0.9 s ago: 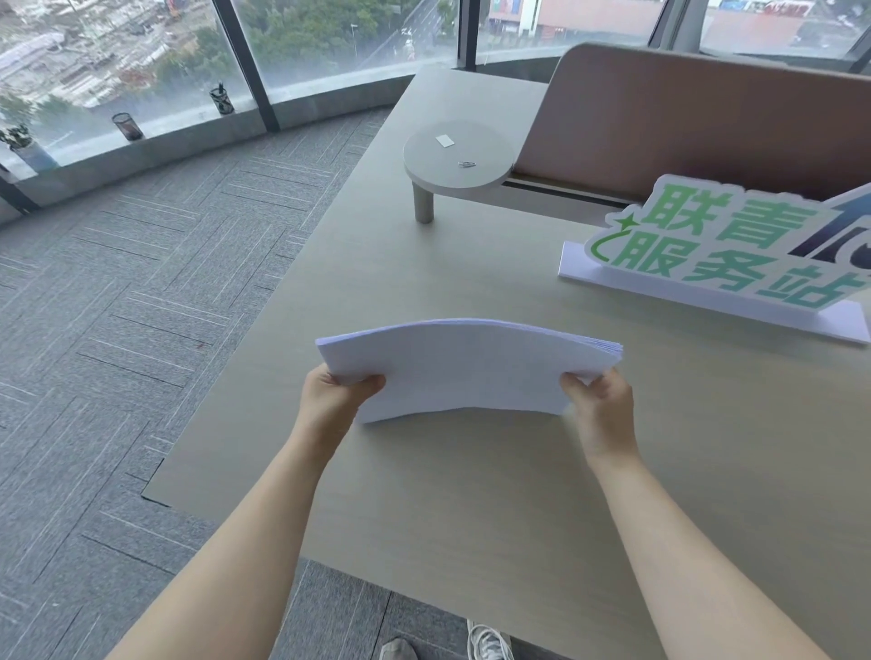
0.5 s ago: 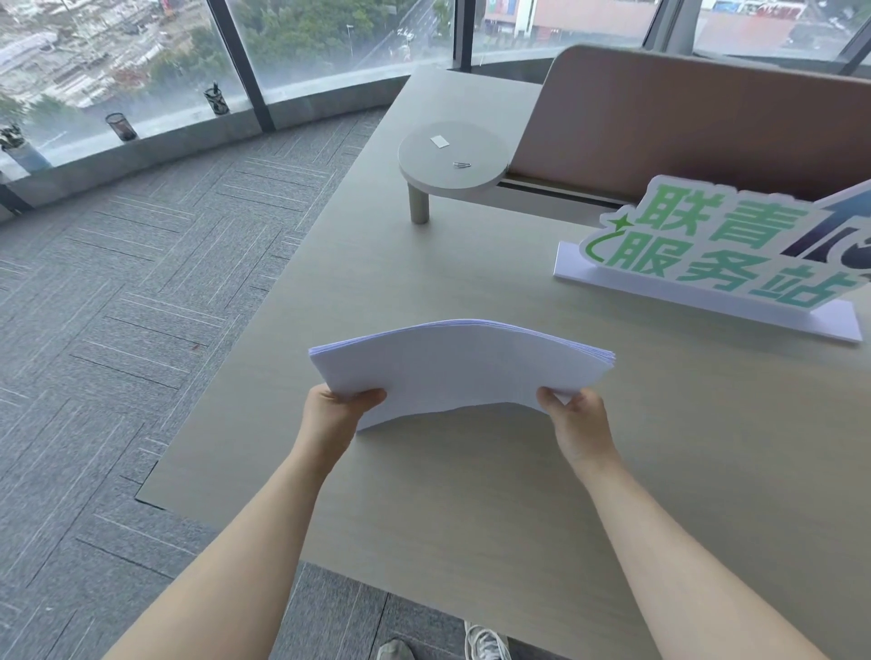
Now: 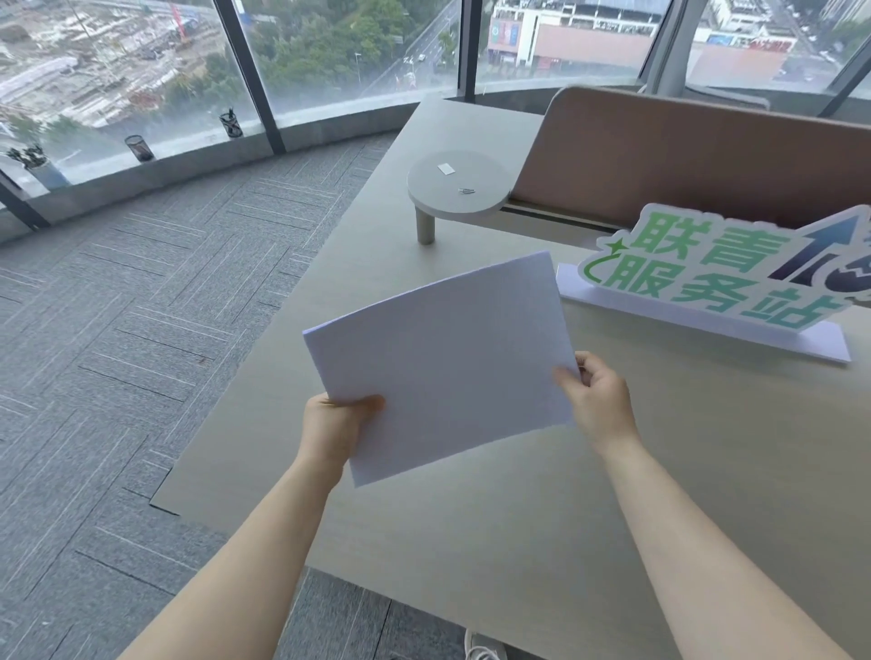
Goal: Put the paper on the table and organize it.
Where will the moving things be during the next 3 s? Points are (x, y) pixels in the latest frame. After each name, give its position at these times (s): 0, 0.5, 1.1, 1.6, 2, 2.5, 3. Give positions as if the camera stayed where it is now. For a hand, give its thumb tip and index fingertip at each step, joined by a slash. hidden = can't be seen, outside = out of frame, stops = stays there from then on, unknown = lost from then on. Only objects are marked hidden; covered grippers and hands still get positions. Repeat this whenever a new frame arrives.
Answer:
stack of white paper: (449, 367) (427, 344) (398, 376) (363, 374) (350, 363) stops
left hand: (387, 405)/(379, 396) (388, 412)/(376, 395) (286, 423)/(292, 411) (270, 422)/(278, 409) (263, 404)/(270, 400) (261, 402)/(264, 391) (257, 400)/(260, 397)
right hand: (555, 369)/(551, 371) (472, 394)/(467, 395) (453, 408)/(448, 420) (413, 395)/(404, 398) (398, 378)/(399, 386) (404, 378)/(412, 391) (408, 371)/(416, 399)

